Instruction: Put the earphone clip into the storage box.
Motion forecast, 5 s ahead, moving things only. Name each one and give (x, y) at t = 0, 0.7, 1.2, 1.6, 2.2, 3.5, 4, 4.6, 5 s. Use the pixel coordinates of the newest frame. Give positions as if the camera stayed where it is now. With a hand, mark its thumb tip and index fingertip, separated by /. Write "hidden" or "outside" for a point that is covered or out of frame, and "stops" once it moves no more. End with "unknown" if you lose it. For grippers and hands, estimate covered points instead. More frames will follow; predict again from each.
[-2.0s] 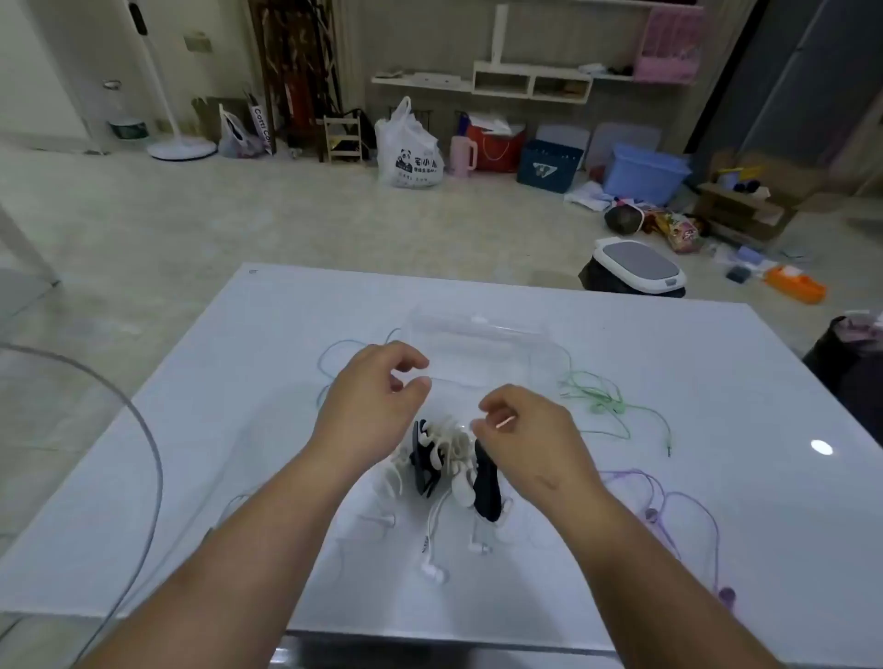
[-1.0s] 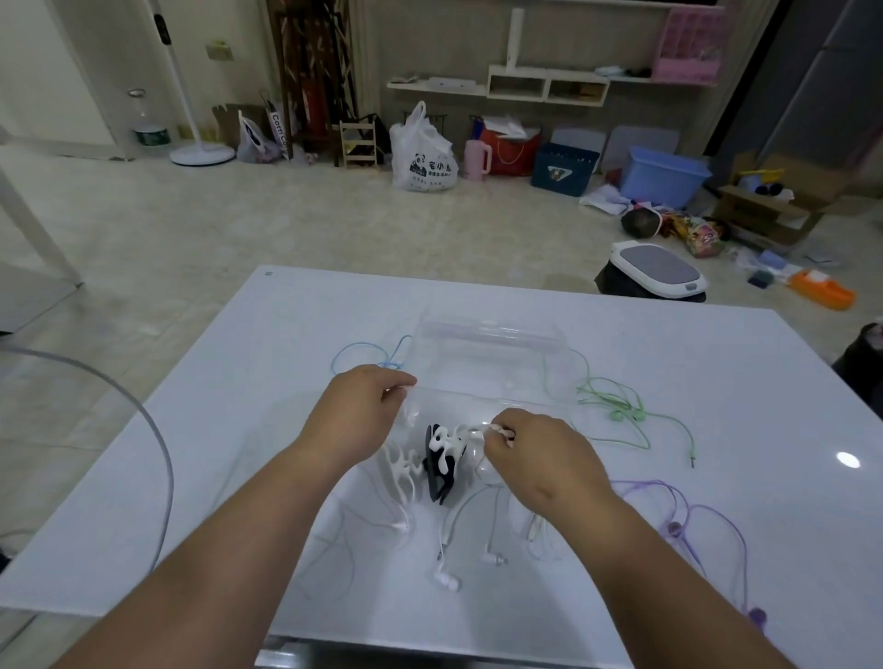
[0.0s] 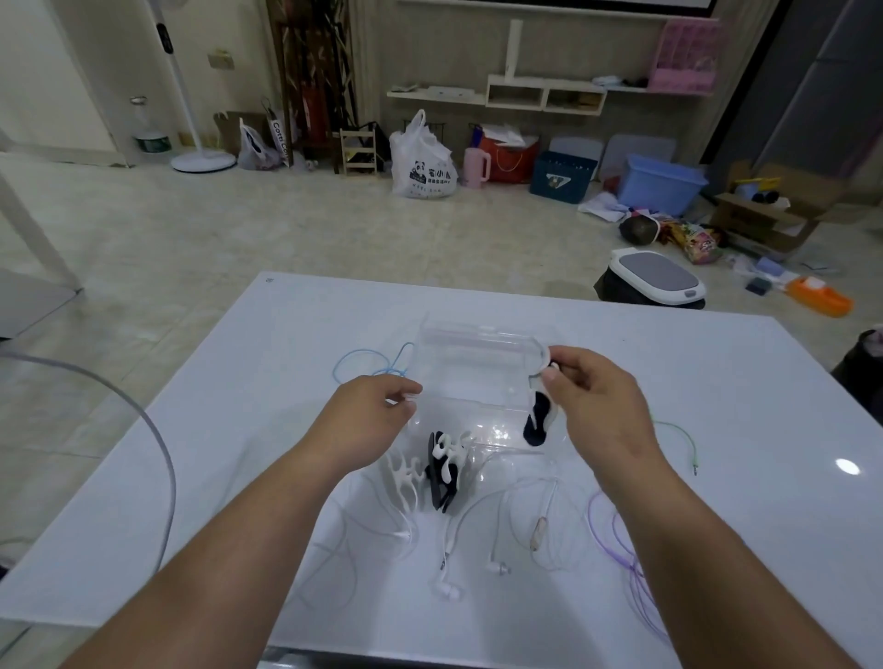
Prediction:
black and white earphone clip bunch: (538, 403) (478, 350) (431, 384) (422, 380) stops
gray and white earphone clip bunch: (440, 465) (440, 465) (440, 465) (441, 457) (450, 401) (485, 421) stops
white earphone clip: (406, 480) (406, 480) (406, 480) (406, 480) (406, 480) (408, 480) (417, 481) (423, 432) (431, 414)
black earphone clip: (446, 492) (446, 492) (446, 492) (446, 492) (446, 492) hidden hidden (448, 430) (425, 447)
left hand: (409, 397)/(423, 385) (399, 400)/(424, 389) (418, 396)/(421, 391) (418, 399)/(421, 393) (395, 405)/(420, 392) (380, 413)/(422, 395) (377, 417)/(419, 393) (375, 409)/(419, 392) (381, 412)/(422, 392)
right hand: (546, 367)/(538, 349) (491, 342)/(496, 326) (475, 399)/(459, 396) (412, 470)/(451, 424) (467, 399)/(456, 385) (395, 472)/(411, 464) (407, 481)/(411, 450) (420, 447)/(419, 431) (443, 411)/(430, 412)

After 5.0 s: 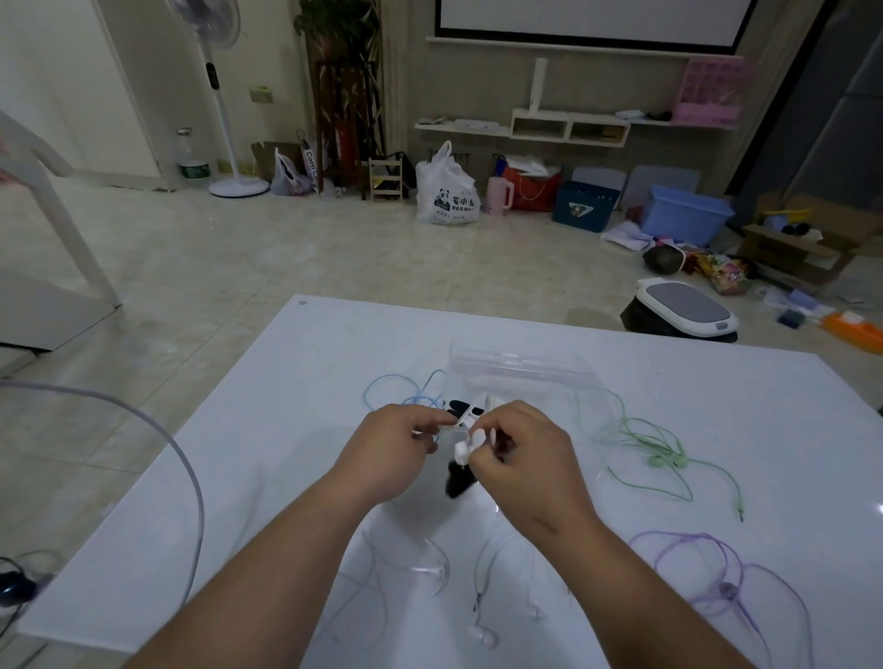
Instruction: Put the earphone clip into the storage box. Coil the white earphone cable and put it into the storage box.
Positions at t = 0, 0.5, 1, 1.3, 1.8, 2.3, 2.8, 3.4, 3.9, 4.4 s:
white earphone clip: (469, 446) (527, 380) (509, 425) stops
black earphone clip: (459, 479) (494, 488) (478, 494) (476, 456) (507, 420) stops
clear plastic storage box: (526, 403) (526, 403) (526, 403) (526, 403) (526, 403) (526, 403) (526, 403) (525, 428) (520, 397) (517, 380)
white earphone cable: (510, 566) (510, 566) (510, 566) (510, 566) (510, 566) (584, 565) (658, 545) (570, 484) (558, 480) (546, 464)
left hand: (415, 440)/(456, 421) (417, 447)/(455, 422) (419, 444)/(457, 422) (414, 438)/(456, 420) (425, 426)/(458, 414) (526, 492)/(524, 467) (471, 396)/(481, 415) (448, 429)/(447, 440) (450, 408)/(471, 392) (453, 410)/(457, 367)
right hand: (481, 444)/(469, 443) (538, 404)/(530, 367) (503, 484)/(477, 458) (481, 451)/(470, 449) (543, 399)/(530, 394) (577, 497)/(561, 483) (596, 460)/(582, 461) (601, 469)/(603, 457) (589, 439)/(576, 393) (570, 444)/(553, 428)

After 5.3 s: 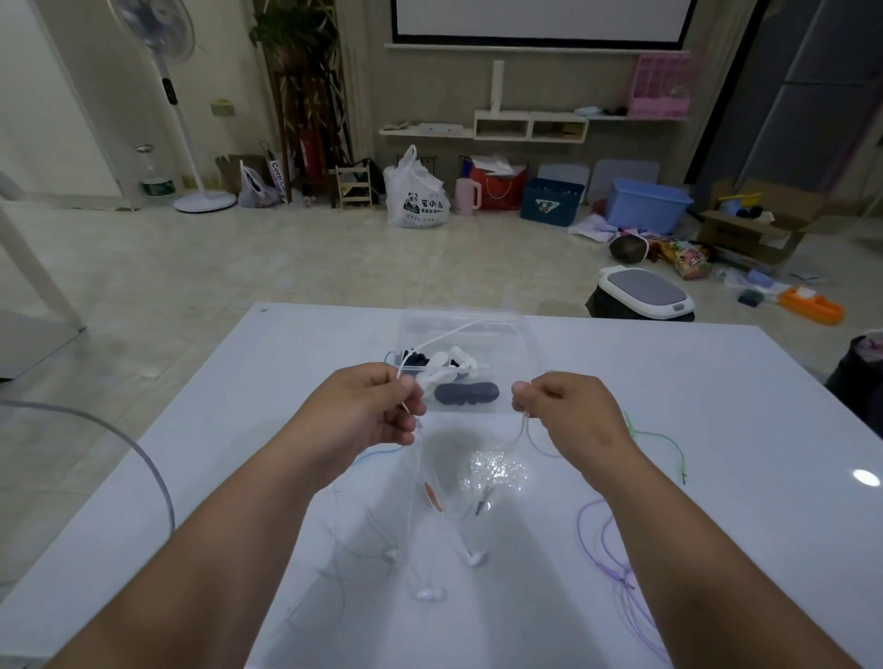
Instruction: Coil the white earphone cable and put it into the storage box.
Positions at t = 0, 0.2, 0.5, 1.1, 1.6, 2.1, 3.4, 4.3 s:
white earphone cable: (462, 421) (456, 419) (432, 424) (447, 409) (446, 411) (456, 400) (437, 413) (446, 386)
left hand: (408, 384)/(418, 401) (409, 377)/(421, 386) (395, 354)/(412, 370) (415, 367)/(436, 383) (417, 363)/(445, 370) (396, 348)/(423, 357) (333, 330)/(362, 329) (344, 299)/(417, 360)
right hand: (516, 382)/(518, 409) (517, 370)/(513, 400) (521, 362)/(516, 388) (515, 382)/(509, 394) (460, 419)/(455, 406) (477, 406)/(468, 413) (511, 412)/(527, 426) (506, 457)/(496, 443)

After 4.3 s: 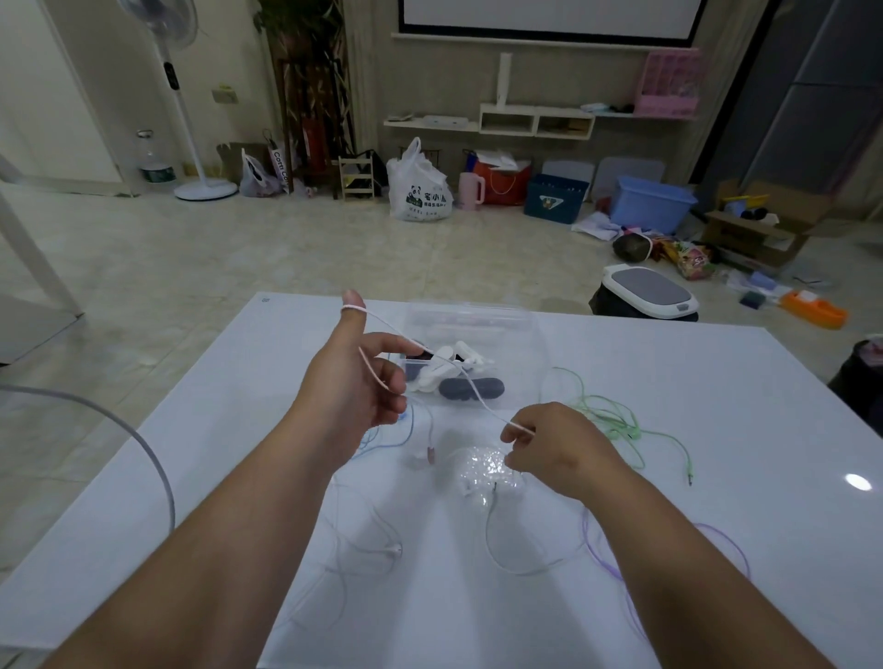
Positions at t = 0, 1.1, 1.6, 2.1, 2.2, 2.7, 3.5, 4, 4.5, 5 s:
white earphone cable: (462, 379) (432, 418) (445, 435) (472, 391) (471, 387) (484, 388) (477, 393) (460, 357) (467, 378) (456, 392)
left hand: (355, 289)/(426, 353) (357, 286)/(437, 322) (375, 287)/(453, 324) (363, 300)/(410, 325) (335, 301)/(371, 323) (356, 349)/(341, 333) (472, 398)/(463, 421) (357, 322)/(357, 348) (422, 380)/(436, 396) (437, 395)/(444, 389)
right hand: (513, 454)/(503, 439) (483, 493)/(476, 492) (477, 404)/(495, 421) (494, 406)/(476, 425) (501, 410)/(484, 419) (513, 388)/(504, 395) (485, 387)/(471, 395) (516, 372)/(514, 398) (521, 360)/(545, 395) (497, 376)/(483, 395)

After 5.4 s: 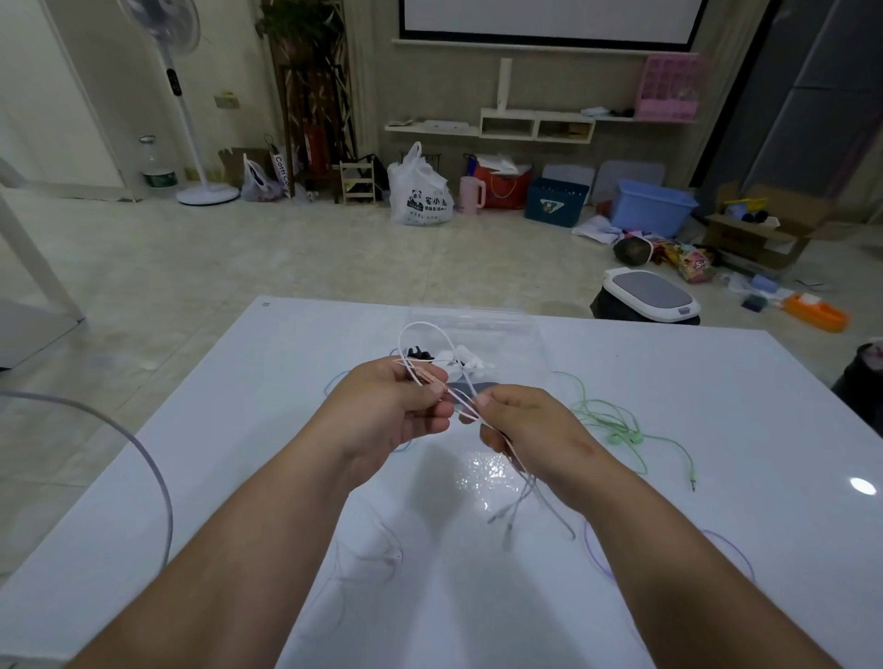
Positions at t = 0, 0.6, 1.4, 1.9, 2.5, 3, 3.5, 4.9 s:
white earphone cable: (462, 401) (455, 402) (451, 398) (444, 388) (428, 385) (441, 421) (466, 436) (482, 368)
left hand: (437, 391)/(446, 382) (410, 375)/(405, 384) (404, 381)/(388, 388) (384, 334)/(389, 342) (340, 305)/(375, 298) (371, 328)/(403, 344) (445, 354)/(441, 395) (438, 353)/(447, 344)
right hand: (479, 390)/(463, 421) (470, 406)/(473, 444) (495, 406)/(478, 420) (490, 404)/(482, 434) (475, 418)/(472, 450) (490, 422)/(479, 448) (490, 375)/(479, 373) (522, 356)/(521, 360)

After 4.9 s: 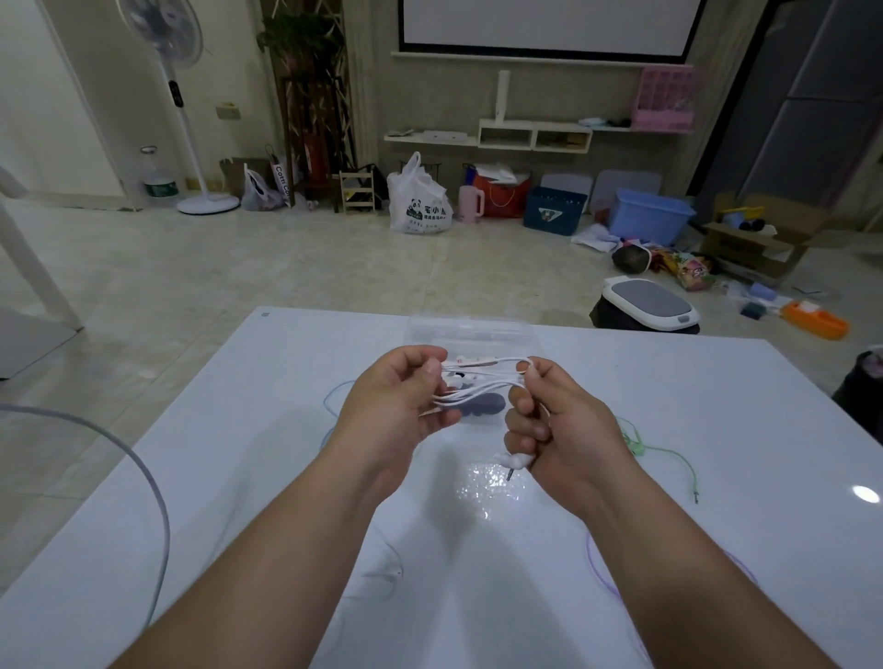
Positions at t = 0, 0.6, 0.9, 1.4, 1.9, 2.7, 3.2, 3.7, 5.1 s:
white earphone cable: (483, 382) (487, 406) (478, 414) (462, 424) (453, 418) (445, 416) (456, 413) (487, 425) (487, 472)
left hand: (438, 368)/(447, 358) (441, 396)/(456, 391) (428, 399)/(449, 400) (409, 394)/(431, 395) (413, 395)/(425, 394) (407, 389)/(421, 389) (412, 386)/(425, 383) (470, 452)/(508, 422) (477, 437)/(468, 426)
right hand: (522, 370)/(522, 375) (525, 377)/(533, 413) (520, 415)/(495, 403) (480, 394)/(461, 441) (466, 436)/(457, 465) (465, 415)/(448, 458) (480, 433)/(469, 457) (499, 448)/(483, 466) (513, 477)/(498, 481)

